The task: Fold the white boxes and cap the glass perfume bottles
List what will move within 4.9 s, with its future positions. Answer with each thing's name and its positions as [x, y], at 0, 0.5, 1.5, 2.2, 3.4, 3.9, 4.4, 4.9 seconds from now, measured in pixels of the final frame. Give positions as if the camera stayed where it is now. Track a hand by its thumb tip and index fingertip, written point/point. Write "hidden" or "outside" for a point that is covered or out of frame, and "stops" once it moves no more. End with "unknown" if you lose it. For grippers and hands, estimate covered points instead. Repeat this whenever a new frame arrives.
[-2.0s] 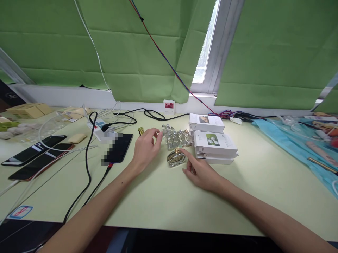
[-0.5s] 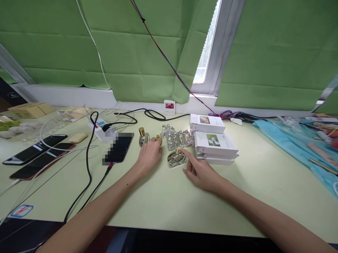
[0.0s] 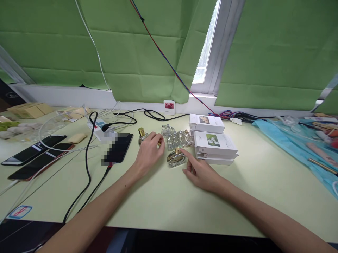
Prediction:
gold perfume cap: [160, 143] [161, 141] [164, 140] [172, 143] [177, 149] stops
left hand: [162, 139]/[165, 142] [168, 139]/[169, 137] [167, 136]/[163, 133] [173, 144]/[175, 139] [177, 152]/[184, 148] [178, 153]/[183, 149] [178, 154]/[183, 148] [180, 154]/[183, 149]

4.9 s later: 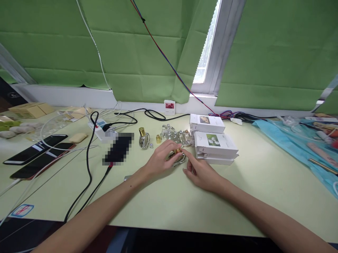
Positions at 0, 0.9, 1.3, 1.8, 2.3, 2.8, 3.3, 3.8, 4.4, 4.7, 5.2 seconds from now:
left hand: [181, 154]/[184, 148] [179, 155]/[184, 149] [178, 155]/[184, 148] [180, 156]/[185, 149] [182, 158]/[184, 152] [184, 159]/[183, 153] [181, 158]/[187, 150] [183, 159]/[186, 154] [182, 159]/[185, 155] [181, 160]/[186, 155] [183, 159]/[182, 156]
right hand: [186, 171]/[180, 150] [186, 171]/[180, 150] [186, 171]/[181, 149] [184, 168]/[181, 155] [183, 167]/[188, 163] [182, 168]/[190, 165] [182, 169]/[189, 165] [182, 169]/[189, 165] stops

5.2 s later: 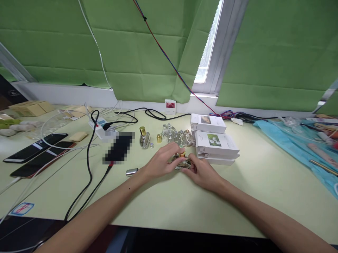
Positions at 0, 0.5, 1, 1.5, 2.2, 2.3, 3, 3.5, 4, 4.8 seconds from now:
left hand: [183, 159]/[183, 156] [185, 160]/[181, 156] [182, 159]/[183, 155] [185, 159]/[181, 155] [183, 161]/[189, 153] [183, 161]/[189, 153] [185, 159]/[187, 154] [187, 160]/[180, 157] [187, 169]/[186, 151] [182, 164]/[183, 151]
right hand: [183, 169]/[191, 167] [183, 170]/[191, 168] [182, 169]/[190, 169] [183, 169]/[189, 168] [184, 168]/[188, 168] [184, 168]/[188, 168] [183, 169]/[189, 168] [183, 170]/[188, 169] [183, 170]/[190, 170] [183, 169]/[184, 165]

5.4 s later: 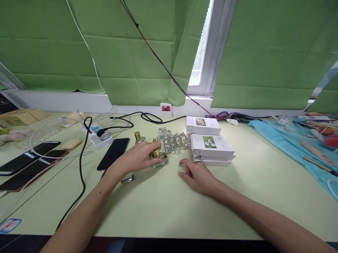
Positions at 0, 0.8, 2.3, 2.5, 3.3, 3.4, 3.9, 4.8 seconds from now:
oval glass perfume bottle: [158, 159] [137, 160] [133, 161] stops
gold perfume cap: [156, 152] [135, 150] [130, 151] stops
silver cylindrical cap: [128, 179] [128, 179] [132, 177] [130, 179] [157, 169] [159, 168] [172, 163] [173, 155]
left hand: [162, 159]/[156, 156] [140, 155]/[134, 154] [127, 175]/[123, 177] [126, 179]/[126, 180] [157, 174]/[162, 177] [161, 172]/[167, 173] [172, 164]/[171, 167] [179, 155]/[178, 153]
right hand: [181, 173]/[179, 167] [180, 173]/[179, 168] [180, 172]/[179, 169] [180, 172]/[179, 169] [179, 173]/[179, 169] [180, 173]/[178, 166] [181, 173]/[179, 162] [181, 173]/[179, 154]

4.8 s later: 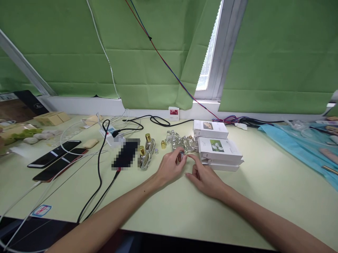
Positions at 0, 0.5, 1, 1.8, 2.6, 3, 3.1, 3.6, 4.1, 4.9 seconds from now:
left hand: [186, 156]/[185, 154] [186, 159]/[185, 158] [187, 162]/[188, 165] [189, 161]/[190, 156] [177, 148]/[165, 135] [177, 147]/[162, 135] [177, 147]/[162, 135] [179, 147]/[163, 135] [178, 148]/[168, 138] [174, 147]/[171, 143]
right hand: [189, 174]/[187, 156] [189, 174]/[188, 154] [189, 174]/[188, 153] [189, 174]/[189, 152] [189, 176]/[182, 162] [189, 176]/[182, 163] [189, 175]/[181, 164] [189, 175]/[183, 167] [189, 175]/[185, 162] [189, 175]/[185, 161]

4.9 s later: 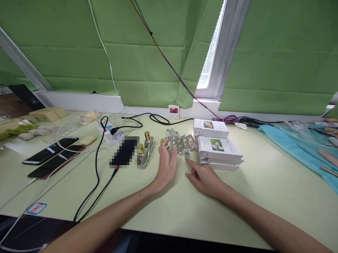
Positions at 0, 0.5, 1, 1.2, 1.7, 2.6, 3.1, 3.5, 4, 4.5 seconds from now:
left hand: [174, 146]/[170, 141] [168, 145]/[169, 145] [174, 154]/[171, 147] [176, 157]/[173, 149] [174, 154]/[171, 148] [175, 150]/[172, 138] [172, 150]/[170, 142] [173, 151]/[171, 141] [174, 152]/[172, 140] [177, 148]/[171, 140]
right hand: [188, 174]/[184, 160] [188, 174]/[184, 160] [188, 175]/[184, 162] [188, 175]/[183, 163] [188, 175]/[183, 165] [188, 175]/[183, 167] stops

